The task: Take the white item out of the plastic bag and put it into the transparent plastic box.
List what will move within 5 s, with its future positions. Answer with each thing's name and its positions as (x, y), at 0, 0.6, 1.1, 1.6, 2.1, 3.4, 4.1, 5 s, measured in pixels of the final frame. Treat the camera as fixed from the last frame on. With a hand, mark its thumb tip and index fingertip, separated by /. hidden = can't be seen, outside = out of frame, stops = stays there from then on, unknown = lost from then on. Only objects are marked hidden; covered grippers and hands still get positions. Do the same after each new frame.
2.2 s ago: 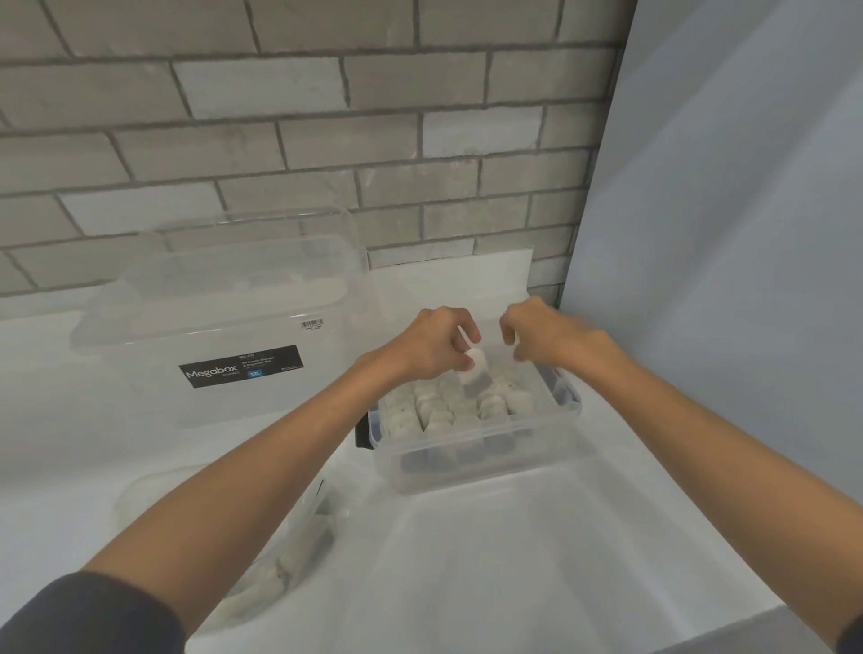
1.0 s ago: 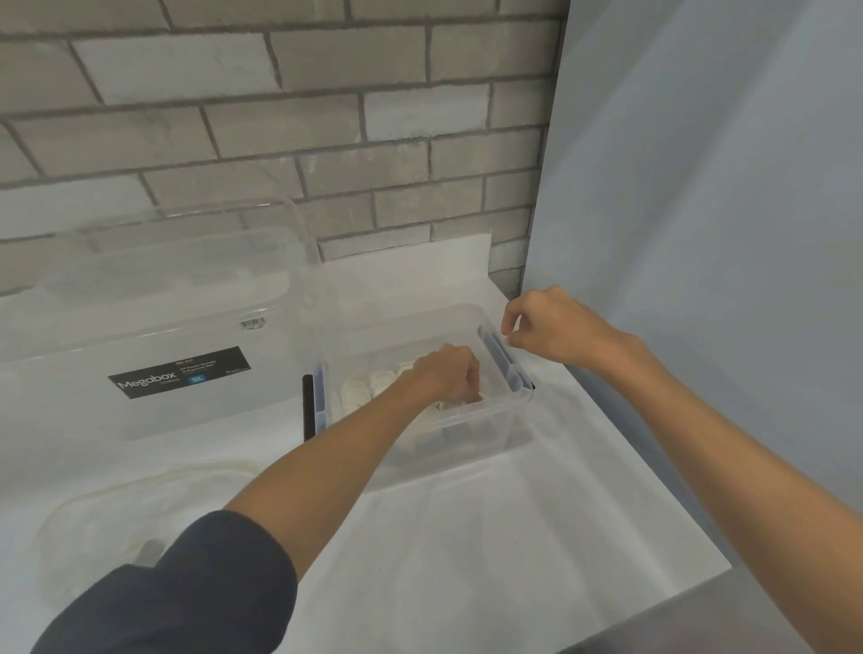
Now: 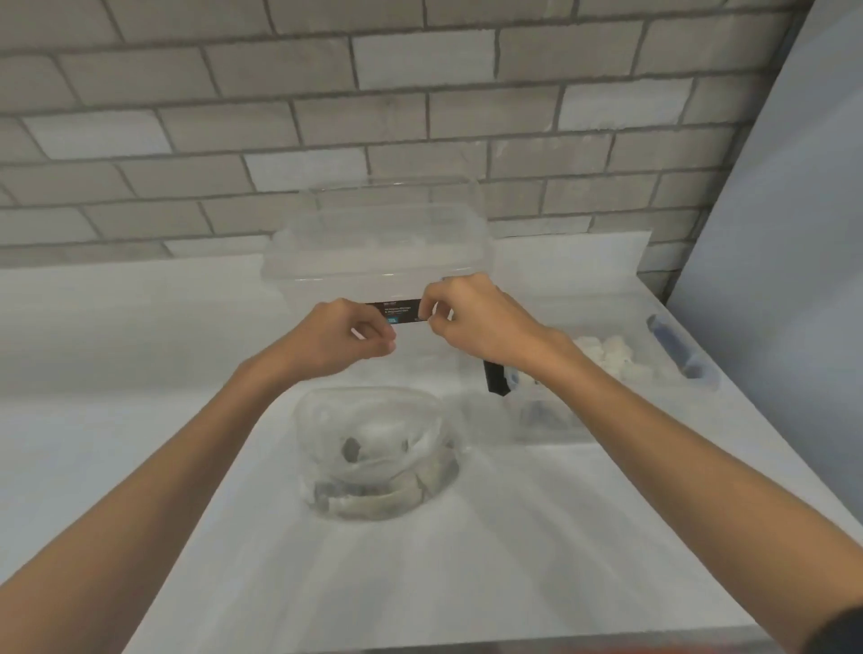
small white sachet: hidden hidden hidden (368, 386) (348, 364) (309, 405) (363, 391) (513, 292)
small white sachet: hidden hidden hidden hidden hidden hidden (389, 376) (569, 281)
left hand: (394, 346)/(394, 342) (366, 435)/(369, 423) (361, 433)/(369, 434) (360, 387)/(360, 375) (361, 367)/(367, 366) (296, 389)/(305, 383) (369, 384)/(372, 385) (513, 276)/(515, 261)
right hand: (438, 312)/(424, 315) (401, 424)/(387, 426) (406, 417)/(386, 420) (375, 403)/(372, 401) (362, 385)/(361, 375) (354, 448)/(353, 442) (402, 363)/(396, 364) (571, 252)/(562, 253)

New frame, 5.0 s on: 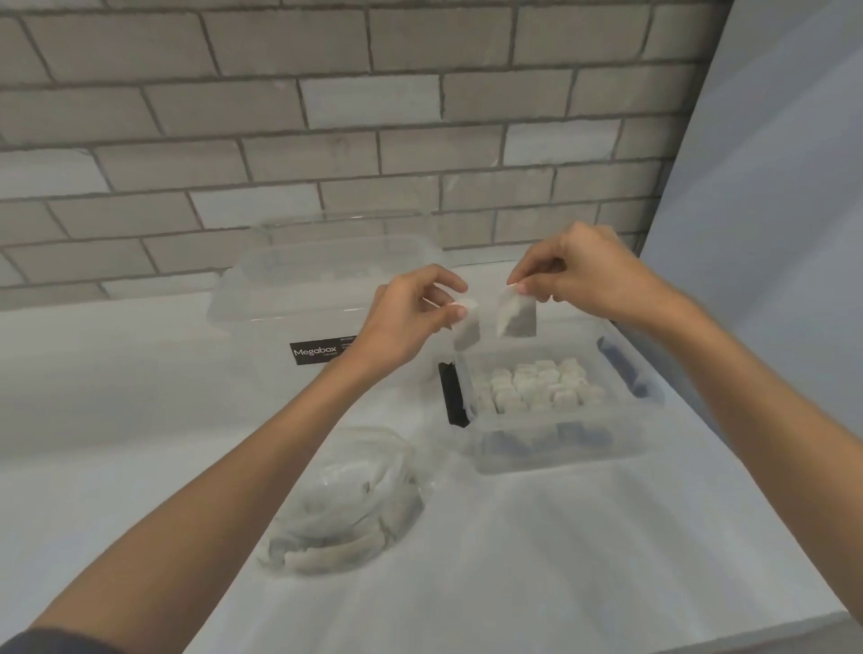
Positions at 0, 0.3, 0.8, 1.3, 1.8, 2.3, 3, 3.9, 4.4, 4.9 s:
clear plastic bag: (344, 502) (344, 502) (344, 502) (344, 502) (344, 502) (344, 502) (328, 521) (336, 501) (340, 501) (338, 494)
small white sachet: (465, 325) (544, 365) hidden hidden hidden hidden hidden hidden hidden hidden
small white sachet: (516, 313) (581, 353) (579, 367) (578, 380) (577, 392) hidden hidden hidden hidden hidden
small white sachet: hidden hidden hidden hidden hidden hidden hidden hidden (338, 469) (327, 441)
left hand: (464, 310)/(465, 295) (544, 344)/(546, 343) (569, 402)/(562, 401) (560, 399)/(557, 400) (559, 404)/(551, 400) (468, 327)/(462, 324) (317, 494)/(343, 496) (327, 481)/(326, 468) (321, 473)/(320, 476) (321, 443)/(320, 445)
right hand: (517, 285)/(509, 286) (584, 325)/(573, 330) (592, 389)/(588, 395) (589, 385)/(578, 386) (597, 384)/(592, 382) (498, 327)/(493, 334) (358, 522)/(341, 491) (376, 511)/(371, 477) (378, 491)/(377, 482) (347, 444)/(327, 431)

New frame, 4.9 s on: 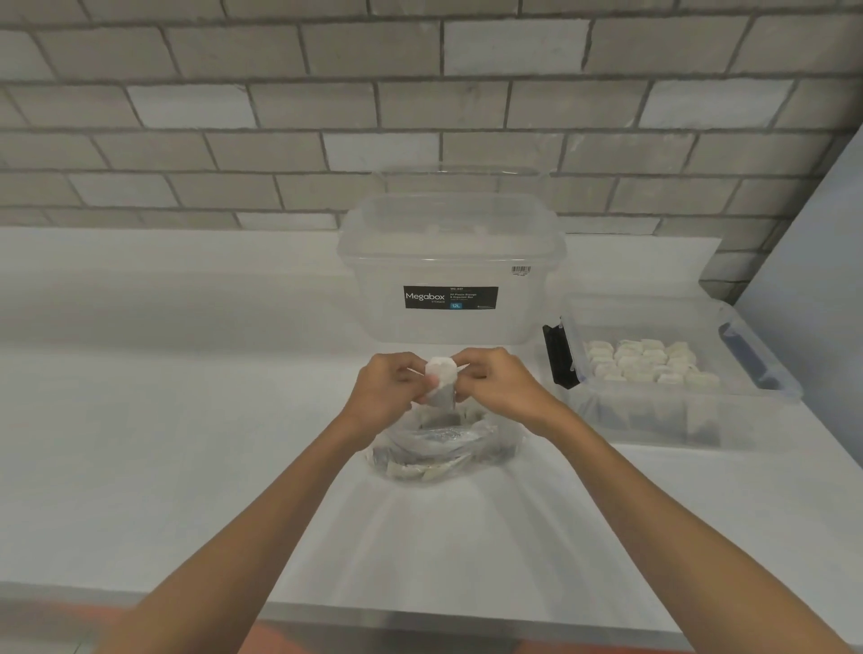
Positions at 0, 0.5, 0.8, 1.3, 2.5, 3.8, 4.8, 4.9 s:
small white sachet: (441, 378) (432, 373) (414, 372) (401, 363) (659, 325) hidden hidden hidden
small white sachet: hidden hidden (432, 411) (438, 375) (718, 296) hidden hidden hidden
left hand: (436, 378)/(434, 380) (436, 352)/(432, 352) (419, 354)/(415, 356) (388, 346)/(385, 342) (673, 307)/(668, 302) (634, 380)/(637, 385) (450, 355)/(444, 354) (429, 378)/(430, 378)
right hand: (459, 383)/(440, 370) (439, 377)/(441, 377) (459, 404)/(443, 399) (449, 384)/(460, 385) (734, 268)/(731, 270) (691, 381)/(668, 389) (482, 344)/(478, 353) (464, 365)/(461, 375)

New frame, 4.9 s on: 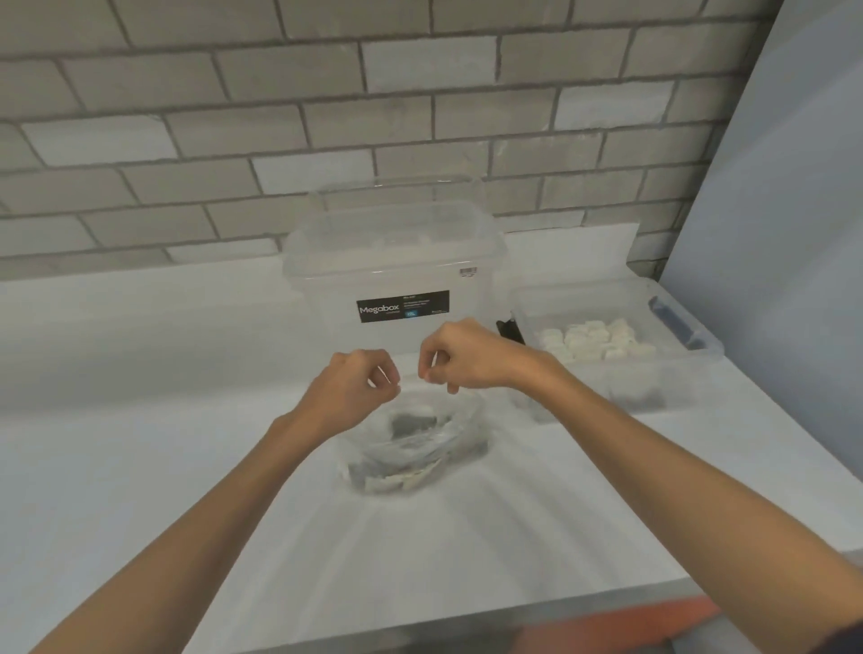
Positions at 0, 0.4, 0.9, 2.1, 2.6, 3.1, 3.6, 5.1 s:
small white sachet: hidden hidden (417, 394) (379, 397) (368, 385) (483, 320) (566, 304) hidden
small white sachet: hidden hidden hidden hidden (412, 400) (496, 301) (606, 294) hidden
left hand: (396, 388)/(396, 387) (415, 413)/(415, 409) (418, 381)/(416, 397) (380, 371)/(379, 376) (346, 366)/(357, 365) (491, 299)/(489, 298) (566, 285)/(576, 279) (548, 298)/(550, 298)
right hand: (428, 369)/(426, 379) (452, 389)/(441, 401) (446, 393)/(440, 389) (398, 432)/(400, 412) (422, 387)/(417, 388) (502, 296)/(496, 291) (611, 278)/(607, 280) (560, 372)/(547, 378)

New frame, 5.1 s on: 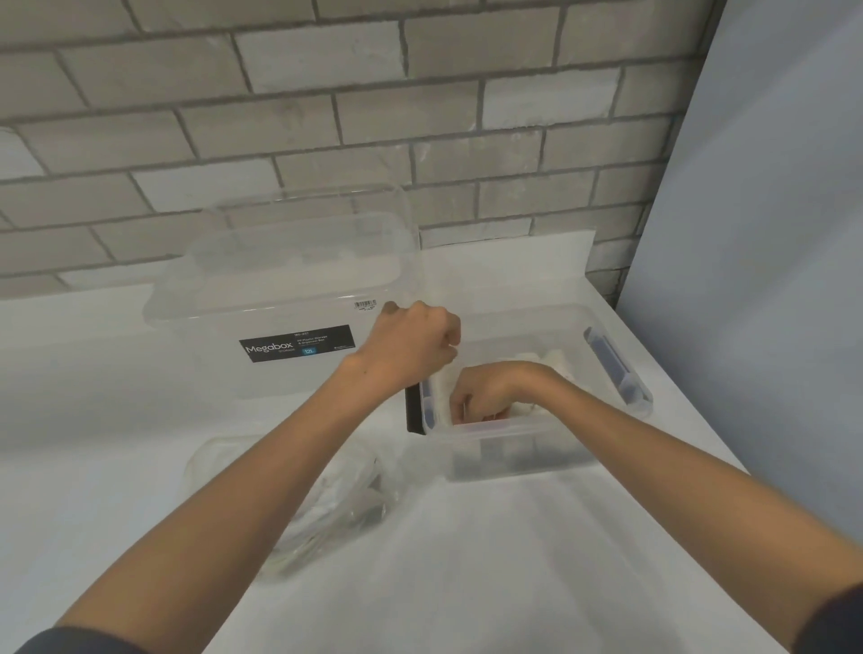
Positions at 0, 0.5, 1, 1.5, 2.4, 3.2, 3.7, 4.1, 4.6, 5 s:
small white sachet: hidden hidden hidden hidden (257, 457) (225, 418) (243, 398) (223, 415) (250, 418) (330, 372)
small white sachet: hidden hidden hidden hidden (250, 425) (286, 397) (279, 384) (272, 393) (271, 386) (343, 358)
left hand: (450, 338)/(456, 335) (383, 351)/(391, 345) (267, 455)/(278, 464) (338, 490)/(331, 482) (242, 446)/(229, 450) (206, 415)/(214, 406) (249, 424)/(241, 421) (213, 386)/(213, 381) (256, 394)/(258, 393) (340, 355)/(341, 348)
right hand: (473, 421)/(459, 427) (463, 362)/(446, 365) (297, 434)/(285, 440) (337, 473)/(324, 470) (265, 439)/(280, 429) (280, 409)/(279, 410) (264, 412)/(269, 397) (265, 410)/(264, 400) (261, 417)/(274, 394) (339, 333)/(339, 333)

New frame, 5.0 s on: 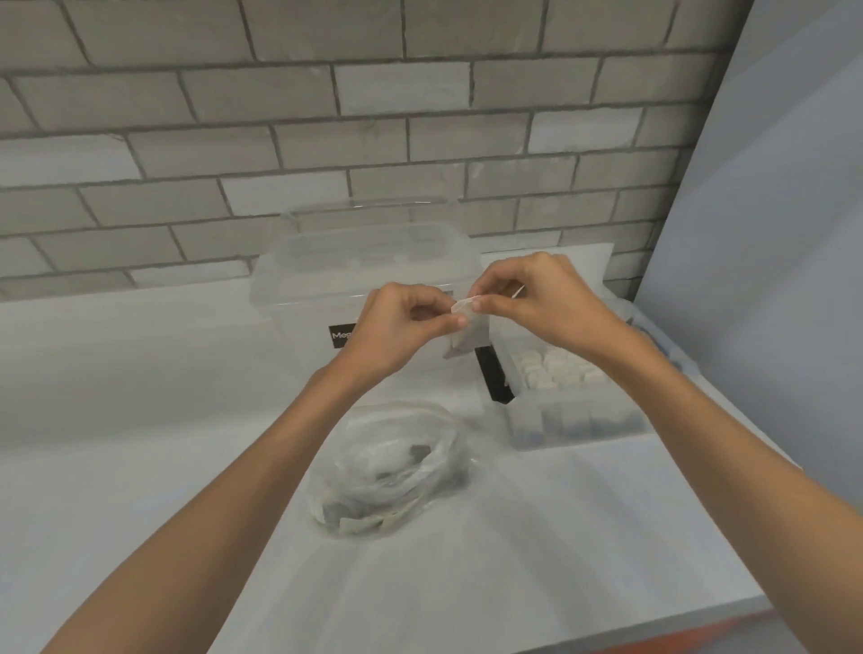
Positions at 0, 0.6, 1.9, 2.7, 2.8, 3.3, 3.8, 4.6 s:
small white sachet: (457, 337) (555, 316) (584, 379) hidden hidden hidden hidden hidden
small white sachet: (473, 324) (576, 374) hidden hidden hidden hidden hidden hidden
left hand: (469, 321)/(465, 318) (560, 298)/(565, 301) (572, 331)/(565, 323) (560, 331)/(560, 328) (553, 332)/(554, 327) (428, 349)/(434, 343) (392, 451)/(402, 444) (403, 439)/(392, 437)
right hand: (470, 303)/(470, 303) (586, 361)/(578, 360) (597, 373)/(585, 368) (634, 369)/(633, 371) (631, 371)/(632, 366) (473, 331)/(469, 337) (411, 417)/(408, 430) (435, 399)/(421, 405)

